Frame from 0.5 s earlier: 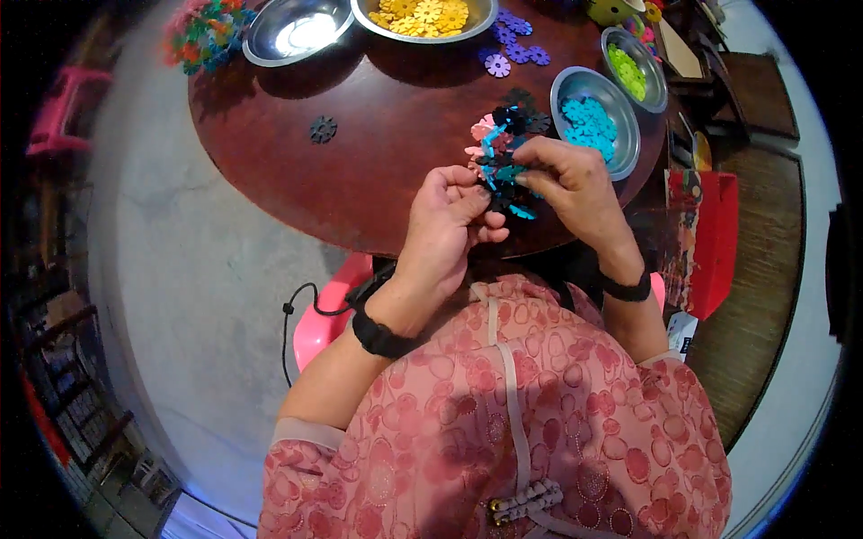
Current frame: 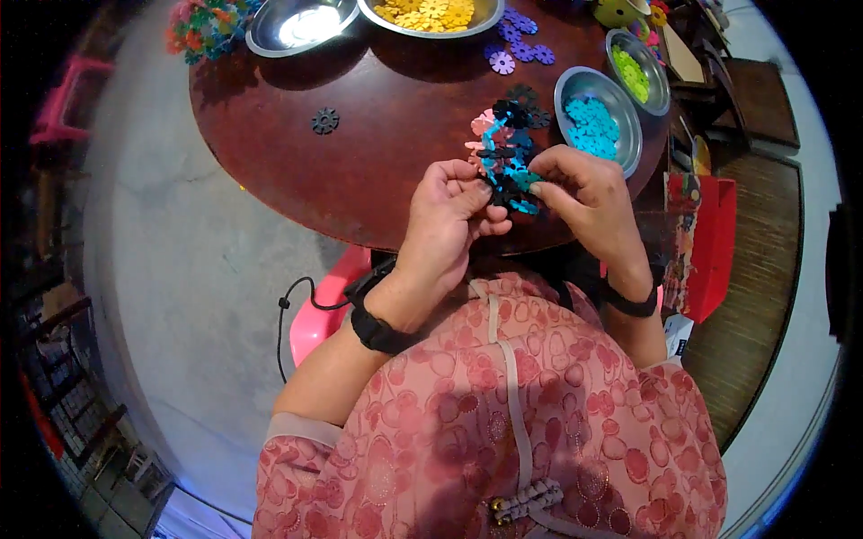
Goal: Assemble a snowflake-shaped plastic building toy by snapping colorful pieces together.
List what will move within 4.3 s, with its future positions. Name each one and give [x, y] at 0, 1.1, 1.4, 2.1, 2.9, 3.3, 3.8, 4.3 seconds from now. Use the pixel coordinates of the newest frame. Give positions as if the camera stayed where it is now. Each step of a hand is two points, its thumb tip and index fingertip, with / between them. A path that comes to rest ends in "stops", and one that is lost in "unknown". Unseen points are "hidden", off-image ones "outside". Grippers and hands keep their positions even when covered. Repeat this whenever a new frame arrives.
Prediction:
blue, pink and black snowflake toy assembly: [504, 156] [503, 148] [504, 145] [502, 147] [495, 139] [518, 159] stops
turquoise snowflake piece: [527, 181] [527, 181] [526, 179] [525, 189] [517, 184] [517, 216] [530, 211] [531, 214]
turquoise snowflake piece: hidden hidden hidden hidden hidden hidden [591, 108] [518, 176]
left hand: [481, 176]/[475, 168] [485, 178]/[483, 170] [489, 180]/[494, 179] [503, 187]/[508, 192] [462, 156]/[459, 157] [487, 174]/[467, 159] [491, 181]/[487, 175] [491, 183]/[493, 175]
right hand: [540, 183]/[540, 169] [540, 182]/[544, 170] [538, 183]/[544, 171] [536, 192]/[539, 180] [538, 189]/[537, 185] [583, 110]/[588, 95] [597, 117]/[602, 108] [533, 179]/[534, 166]

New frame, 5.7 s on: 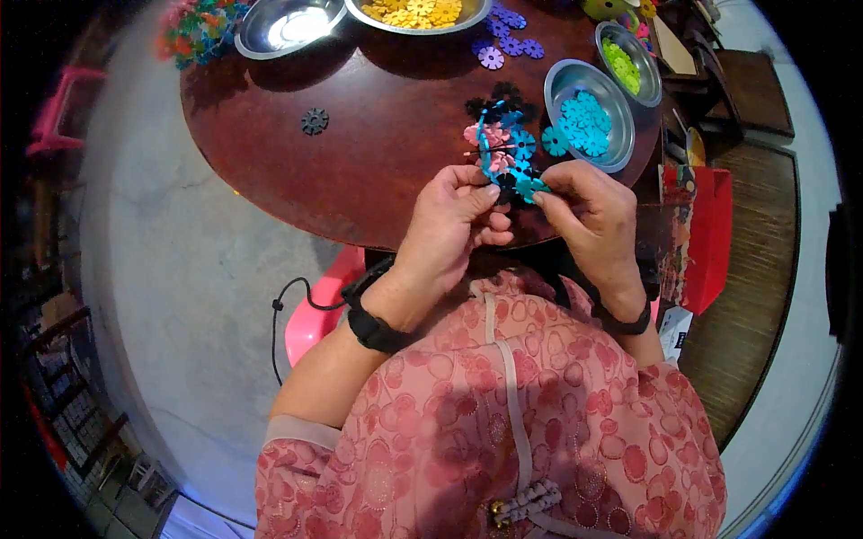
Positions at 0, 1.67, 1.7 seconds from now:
blue, pink and black snowflake toy assembly: [506, 146] [477, 141] [478, 140]
turquoise snowflake piece: [531, 189] [506, 189] [508, 188]
left hand: [491, 182]/[488, 174] [461, 169]/[440, 139] [461, 169]/[440, 139]
right hand: [541, 194]/[548, 179] [596, 114]/[597, 98] [599, 111]/[599, 96]

